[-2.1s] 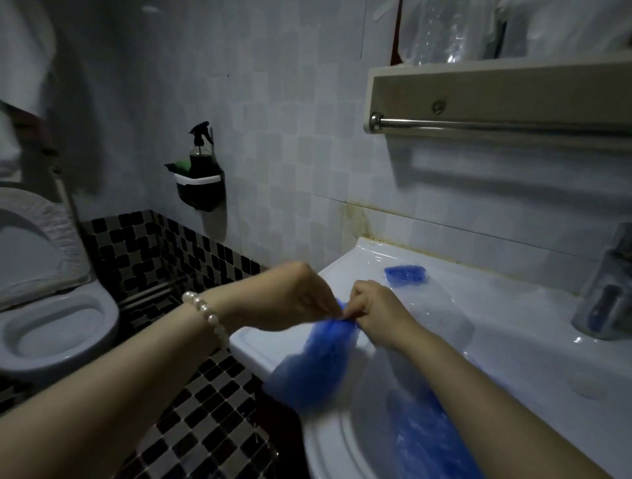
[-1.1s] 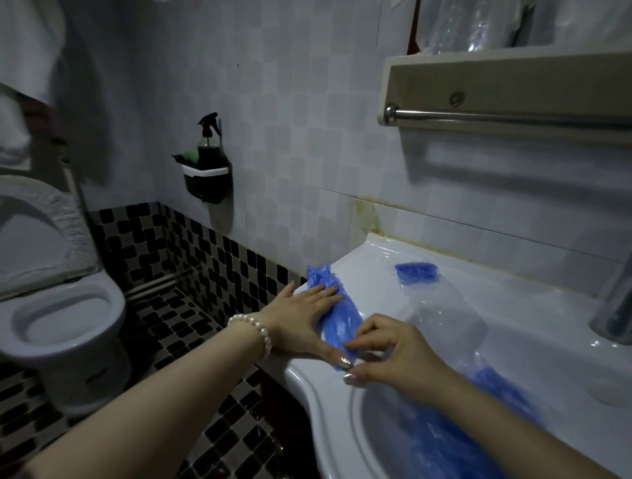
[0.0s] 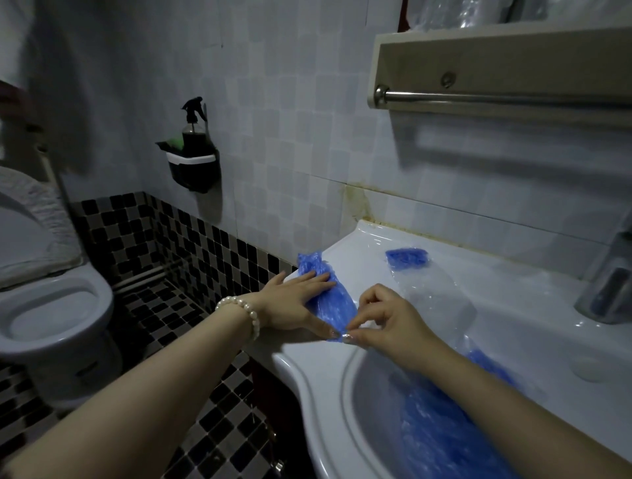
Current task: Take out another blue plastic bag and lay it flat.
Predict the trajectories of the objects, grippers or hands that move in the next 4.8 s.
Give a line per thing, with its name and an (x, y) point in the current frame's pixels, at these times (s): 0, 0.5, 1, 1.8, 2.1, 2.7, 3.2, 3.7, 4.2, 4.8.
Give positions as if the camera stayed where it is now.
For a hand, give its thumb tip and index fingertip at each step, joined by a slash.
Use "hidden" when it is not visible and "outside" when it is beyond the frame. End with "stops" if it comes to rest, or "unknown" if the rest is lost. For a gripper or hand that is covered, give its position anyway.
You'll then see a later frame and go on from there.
blue plastic bag: (331, 299) (329, 296) (328, 290) (327, 289) (327, 291) (328, 290) (325, 289) (323, 288) (326, 288) (329, 284)
left hand: (338, 332)/(339, 278) (337, 329)/(340, 280) (338, 318)/(342, 282) (338, 312)/(343, 282) (337, 321)/(343, 280) (329, 310)/(350, 273) (332, 306)/(338, 295) (333, 308)/(338, 287) (334, 323)/(327, 300) (331, 316)/(328, 313)
right hand: (340, 337)/(345, 330) (338, 323)/(343, 334) (343, 311)/(351, 334) (343, 305)/(343, 318) (337, 316)/(340, 310) (339, 302)/(348, 320) (333, 306)/(345, 316) (331, 308)/(342, 314) (343, 302)/(342, 307) (326, 311)/(336, 308)

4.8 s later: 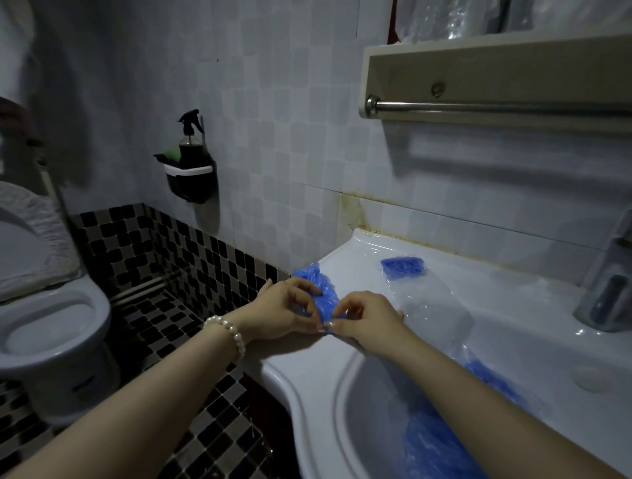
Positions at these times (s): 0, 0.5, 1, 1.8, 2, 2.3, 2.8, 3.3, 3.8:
left hand: (324, 328)/(322, 325) (321, 325)/(321, 320) (330, 324)/(318, 326) (329, 318)/(319, 311) (331, 327)/(319, 319) (326, 316)/(322, 322) (322, 321)/(317, 322) (325, 326)/(327, 309) (322, 312)/(320, 302)
right hand: (320, 323)/(329, 320) (333, 306)/(335, 317) (329, 320)/(334, 320) (335, 311)/(336, 320) (337, 309)/(341, 322) (320, 328)/(325, 315) (324, 314)/(326, 315) (339, 297)/(338, 308) (329, 302)/(331, 309)

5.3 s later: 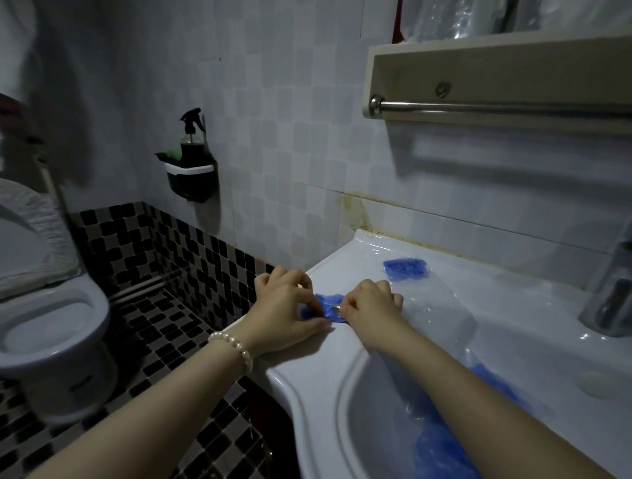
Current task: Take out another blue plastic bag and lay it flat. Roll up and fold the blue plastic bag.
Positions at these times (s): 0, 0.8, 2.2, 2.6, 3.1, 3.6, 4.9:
blue plastic bag: (329, 307) (326, 313) (482, 306) (456, 343) (405, 286) (400, 281) (410, 285)
transparent plastic bag with a blue roll: (428, 298) (428, 298) (428, 298) (425, 296) (384, 277) (377, 279) (391, 278)
left hand: (335, 318)/(324, 311) (327, 304)/(319, 305) (447, 334)/(442, 298) (405, 295)/(401, 304) (373, 272)/(372, 275) (375, 272)/(370, 283) (414, 305)/(417, 306)
right hand: (338, 292)/(340, 303) (327, 304)/(329, 301) (477, 293)/(488, 306) (442, 328)/(452, 342) (398, 271)/(405, 287) (400, 269)/(403, 277) (405, 282)/(404, 291)

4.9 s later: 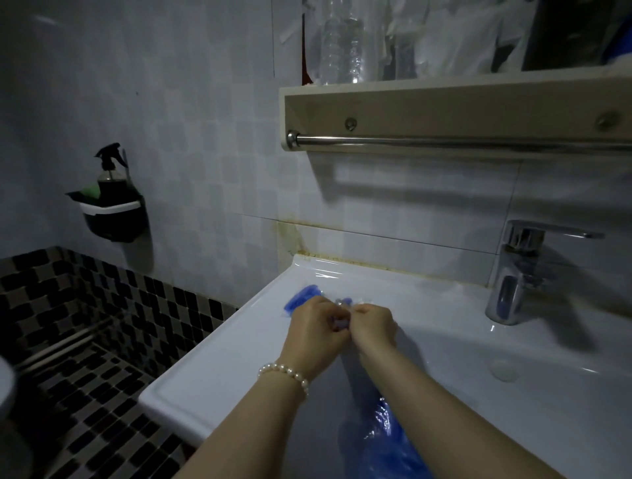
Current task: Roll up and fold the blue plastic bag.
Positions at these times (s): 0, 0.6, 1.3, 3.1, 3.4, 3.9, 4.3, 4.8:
blue plastic bag: (345, 304) (321, 311) (326, 306) hidden hidden hidden hidden (345, 289)
transparent plastic bag with a blue roll: (324, 301) (314, 305) (321, 303) hidden hidden hidden hidden (351, 297)
blue plastic bag: hidden hidden hidden (343, 267) (331, 284) (306, 291) (337, 296) (369, 316)
left hand: (346, 324)/(349, 325) (324, 309)/(320, 312) (323, 322)/(325, 324) (295, 302)/(291, 291) (313, 295)/(279, 273) (291, 302)/(297, 312) (310, 318)/(298, 316) (319, 321)/(318, 315)
right hand: (340, 302)/(340, 311) (332, 300)/(333, 319) (332, 319)/(328, 320) (341, 247)/(339, 254) unknown

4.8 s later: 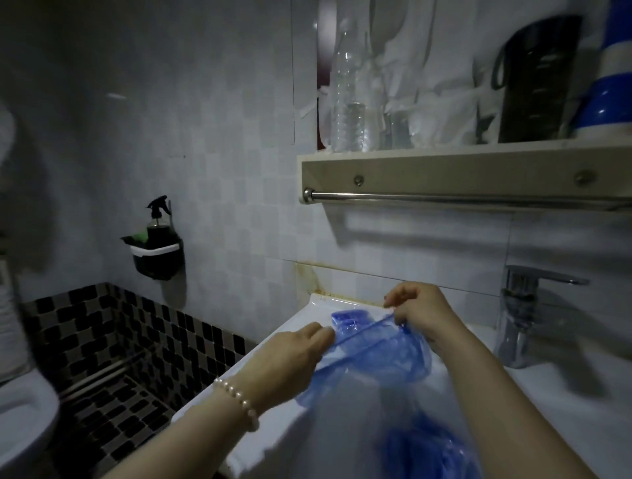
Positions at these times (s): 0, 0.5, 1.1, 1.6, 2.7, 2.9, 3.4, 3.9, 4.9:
blue plastic bag: (370, 354) (311, 355) (294, 334) (290, 305) (273, 350) (274, 347) (268, 345) (268, 350) (270, 359)
left hand: (325, 356)/(324, 351) (268, 319)/(268, 316) (230, 293)/(235, 294) (197, 268)/(209, 263) (224, 416)/(212, 413) (215, 423)/(226, 409) (253, 386)/(249, 392) (226, 401)/(272, 352) (239, 400)/(273, 360)
right hand: (403, 320)/(387, 311) (338, 323)/(351, 318) (368, 283)/(359, 295) (379, 267)/(369, 261) (310, 381)/(317, 377) (329, 428)/(324, 404) (303, 374)/(296, 379) (307, 369)/(271, 316) (315, 383)/(273, 348)

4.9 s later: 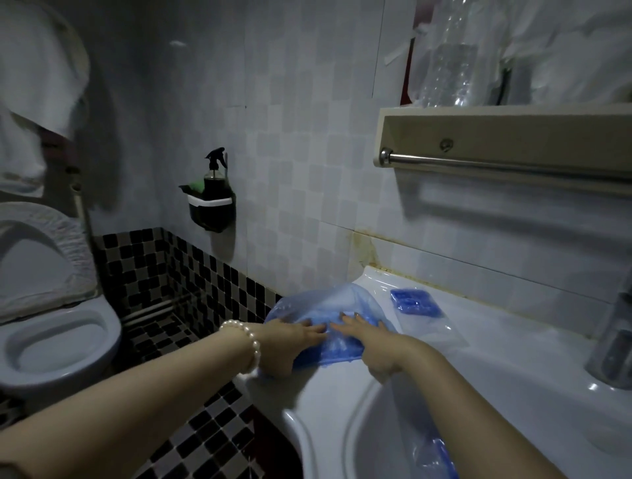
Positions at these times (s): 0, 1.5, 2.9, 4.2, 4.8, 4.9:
blue plastic bag: (328, 326) (334, 359) (342, 362) (341, 336) (327, 341) (329, 342)
left hand: (295, 360)/(330, 327) (347, 353)/(335, 312) (332, 320)/(295, 323) (304, 312)/(305, 341) (289, 300)/(281, 313) (314, 295)/(295, 312)
right hand: (373, 358)/(330, 315) (335, 323)/(335, 299) (373, 317)/(353, 312) (385, 315)/(381, 329) (381, 333)/(381, 320) (380, 332)/(382, 320)

